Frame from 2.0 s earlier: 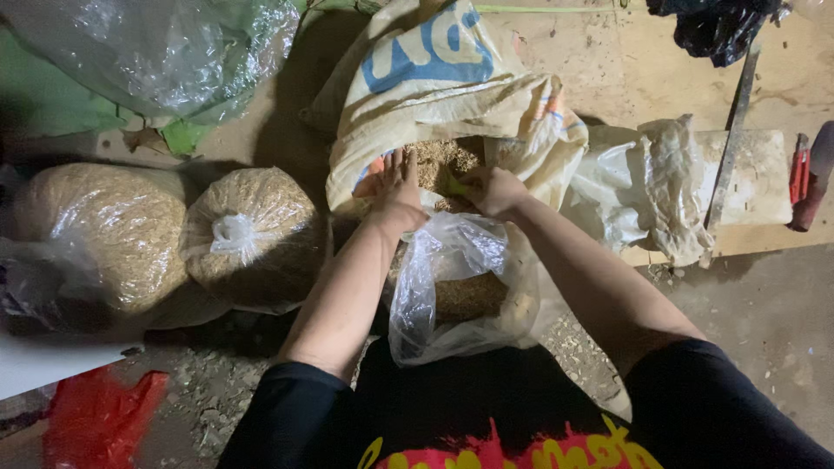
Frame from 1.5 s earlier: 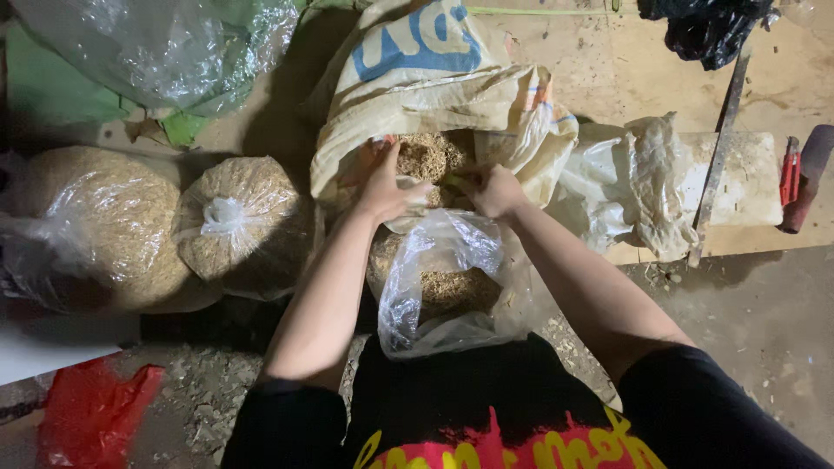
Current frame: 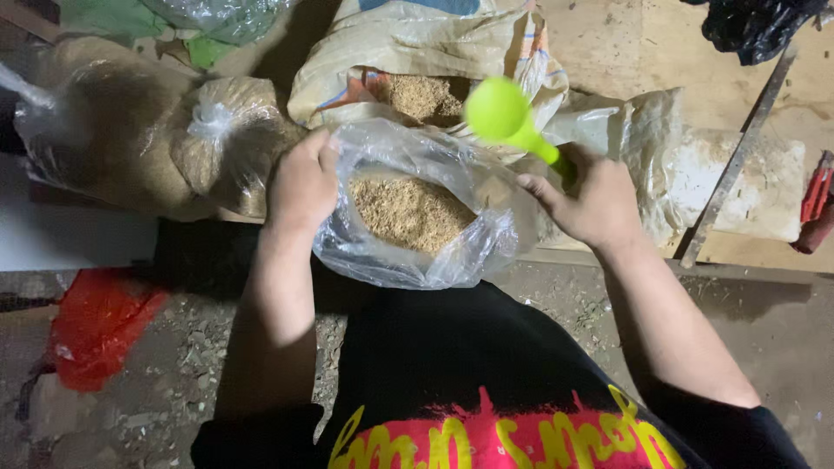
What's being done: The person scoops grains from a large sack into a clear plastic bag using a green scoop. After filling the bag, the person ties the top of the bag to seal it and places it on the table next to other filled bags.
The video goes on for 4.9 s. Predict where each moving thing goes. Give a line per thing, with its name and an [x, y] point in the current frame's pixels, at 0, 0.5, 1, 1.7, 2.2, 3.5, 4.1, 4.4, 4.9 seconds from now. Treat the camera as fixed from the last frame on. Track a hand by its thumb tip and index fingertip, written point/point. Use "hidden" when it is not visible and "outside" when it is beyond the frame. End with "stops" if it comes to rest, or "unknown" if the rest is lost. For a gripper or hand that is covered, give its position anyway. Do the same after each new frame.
green plastic scoop: [508, 120] [556, 27] [571, 22] [510, 124] [506, 127] [428, 113] [438, 105] [449, 90] [483, 99]
open clear plastic bag of grain: [417, 208] [427, 170] [423, 177] [462, 249] [450, 222] [424, 231] [424, 231] [424, 231] [445, 216]
left hand: [331, 143]/[332, 134] [289, 87]/[289, 88] [285, 62]/[282, 78] [378, 265]/[377, 233] [346, 150]/[344, 161] [383, 143]/[380, 66] [376, 114]/[370, 104] [381, 173]/[395, 162] [384, 129]/[384, 139]
right hand: [520, 177]/[555, 142] [581, 90]/[592, 88] [605, 89]/[620, 87] [545, 173]/[561, 145] [541, 173]/[538, 168] [434, 120]/[439, 122] [456, 114]/[454, 108] [476, 94]/[466, 88] [531, 98]/[508, 93]

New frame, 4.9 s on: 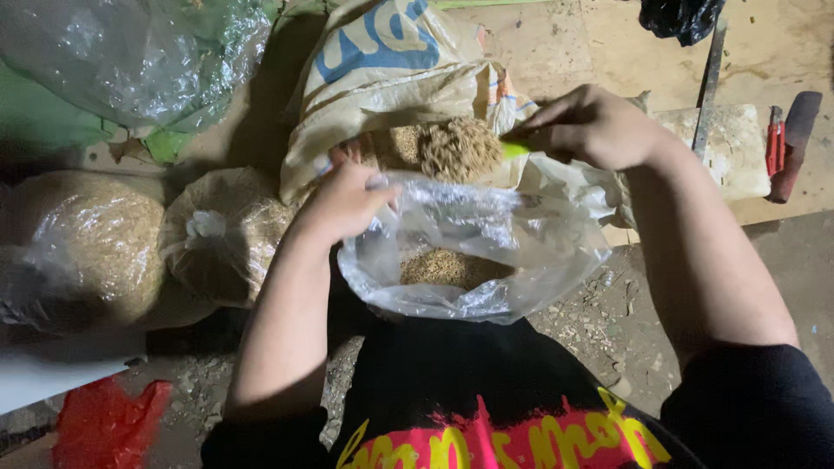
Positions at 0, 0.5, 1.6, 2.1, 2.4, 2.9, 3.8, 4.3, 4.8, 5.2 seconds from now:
green plastic scoop: [489, 150] [445, 230] [430, 147] [415, 148] [411, 153] [411, 149] [493, 216] [525, 235] [576, 171] [693, 63]
open clear plastic bag of grain: [459, 254] [445, 248] [437, 276] [437, 276] [437, 276] [437, 276] [468, 269] [466, 280] [455, 258] [441, 227]
woven grain sack with blue lettering: [397, 94] [397, 94] [393, 97] [405, 101] [404, 102] [399, 98] [410, 124] stops
left hand: [392, 194]/[392, 202] [386, 175]/[390, 182] [376, 166]/[361, 97] [386, 175]/[359, 106] [381, 176]/[360, 115] [372, 148]/[359, 137] [388, 204]/[382, 201] [385, 281]/[353, 251] [350, 303]/[349, 290] [257, 209]/[266, 209]
right hand: [539, 144]/[513, 141] [514, 233]/[488, 221] [456, 157]/[463, 156] [431, 149]/[436, 149] [424, 155]/[422, 147] [436, 156]/[431, 147] [561, 207]/[532, 198] [582, 257]/[581, 233] [606, 238]/[610, 220] [652, 100]/[676, 76]

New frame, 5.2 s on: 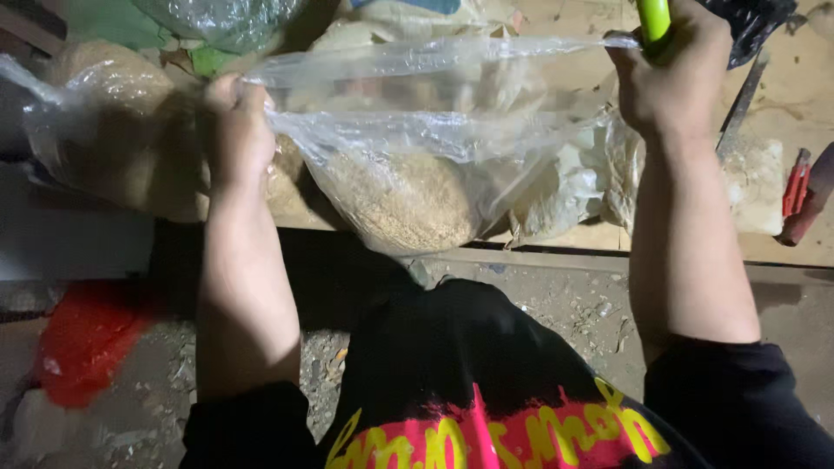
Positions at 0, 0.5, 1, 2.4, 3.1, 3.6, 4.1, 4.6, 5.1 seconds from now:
green plastic scoop: [653, 16] [682, 24] outside [436, 82] [438, 102] [436, 94] [449, 71] [427, 141] [487, 82]
open clear plastic bag of grain: [417, 156] [421, 208] [458, 210] [421, 197] [421, 197] [421, 197] [429, 187] [437, 202] [440, 197]
woven grain sack with blue lettering: [417, 33] [417, 33] [417, 33] [425, 43] [429, 51] [411, 47] stops
left hand: [254, 89]/[263, 96] [316, 177]/[292, 144] [357, 194]/[369, 180] [388, 124]/[386, 55] [392, 132]/[389, 68] [390, 119]/[385, 106] [363, 112]/[366, 115] [363, 104]/[358, 107] [351, 198]/[344, 232]
right hand: [616, 51]/[638, 27] [603, 147]/[648, 106] [627, 115]/[686, 51] [448, 107]/[449, 106] [442, 117]/[450, 122] [450, 97]/[455, 100] [482, 69]/[473, 68] [477, 144]/[485, 138] [509, 129]/[518, 104]

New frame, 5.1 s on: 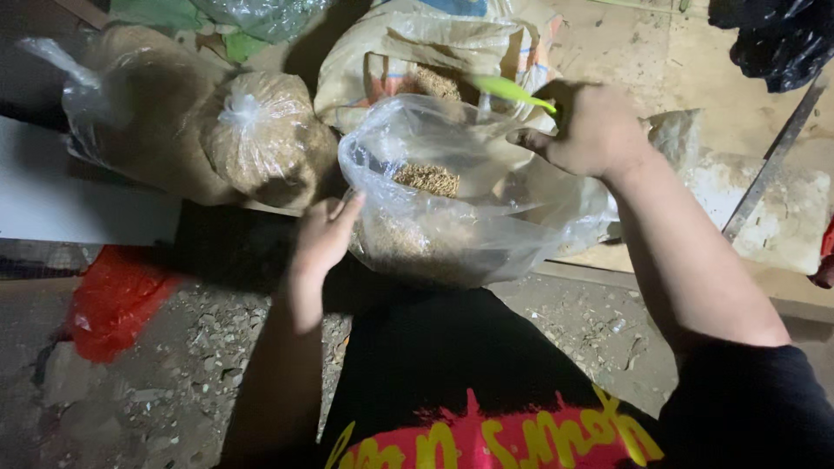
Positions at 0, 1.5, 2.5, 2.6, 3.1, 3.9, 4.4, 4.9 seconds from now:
green plastic scoop: [506, 90] [457, 93] [455, 114] [455, 115] [469, 104] [437, 202] [564, 91] [486, 113]
open clear plastic bag of grain: [450, 202] [461, 234] [461, 234] [461, 234] [461, 234] [455, 237] [452, 258] [443, 242]
woven grain sack with blue lettering: [433, 55] [433, 55] [448, 63] [449, 61] [447, 73] stops
left hand: [359, 195]/[350, 228] [397, 107]/[394, 86] [409, 142]/[378, 82] [405, 144]/[378, 87] [381, 159]/[388, 155] [366, 154]/[369, 166] [373, 216]/[378, 229] [408, 157]/[408, 134]
right hand: [524, 140]/[536, 116] [485, 109]/[484, 99] [462, 130]/[454, 125] [472, 142]/[463, 132] [492, 104]/[485, 102] [533, 221]/[544, 236] [626, 151]/[611, 115] [511, 123]/[510, 116]

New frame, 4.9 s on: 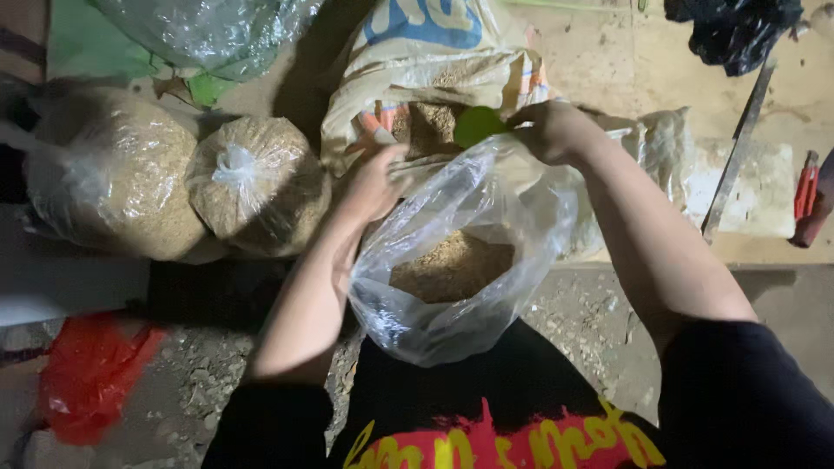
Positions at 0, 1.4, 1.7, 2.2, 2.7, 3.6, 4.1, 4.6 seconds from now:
green plastic scoop: [482, 126] [449, 120] [463, 111] [498, 169] [527, 195] [460, 137] [450, 143] [442, 129]
open clear plastic bag of grain: [453, 261] [454, 248] [455, 251] [448, 268] [439, 278] [446, 259] stops
left hand: [408, 179]/[404, 154] [406, 184]/[400, 191] [401, 203]/[397, 209] [396, 216]/[395, 222] [394, 244]/[391, 242] [385, 209]/[387, 188] [412, 158]/[377, 95] [422, 154]/[383, 90]
right hand: [509, 135]/[506, 126] [470, 131]/[459, 120] [492, 121]/[480, 108] [554, 174]/[523, 163] [595, 217]/[587, 201] [489, 148]/[482, 145] [453, 163]/[455, 160] [446, 138]/[445, 131]

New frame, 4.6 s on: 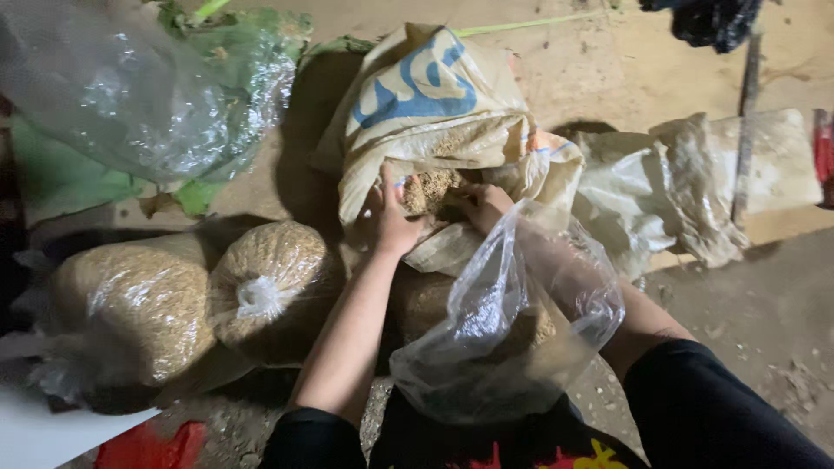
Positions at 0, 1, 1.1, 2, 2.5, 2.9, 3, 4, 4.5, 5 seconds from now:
green plastic scoop: [450, 193] [564, 166] [582, 201] [649, 364] [702, 296] [758, 264] [745, 272] [549, 213] [497, 198] [451, 180]
open clear plastic bag of grain: [493, 326] [525, 322] [521, 330] [530, 342] [532, 369] [551, 375] [547, 373] [496, 347] stops
woven grain sack with blue lettering: [446, 143] [447, 163] [447, 163] [447, 163] [447, 163] [447, 163] [447, 163] [447, 163] [457, 150] [450, 138]
left hand: [433, 220]/[380, 166] [467, 321]/[462, 319] [466, 322]/[463, 319] [481, 421]/[447, 386] [420, 404]/[420, 383] [418, 400]/[418, 386] [428, 406]/[417, 384] [408, 341]/[408, 322] [438, 246]/[427, 206] [430, 230]/[407, 171]
right hand: [457, 202]/[453, 193] [615, 172]/[585, 161] [639, 205]/[609, 192] [694, 398]/[703, 380] [684, 354]/[684, 351] [737, 325]/[725, 318] [738, 324]/[740, 321] [510, 237]/[506, 227] [515, 209]/[514, 207] [458, 198]/[461, 203]

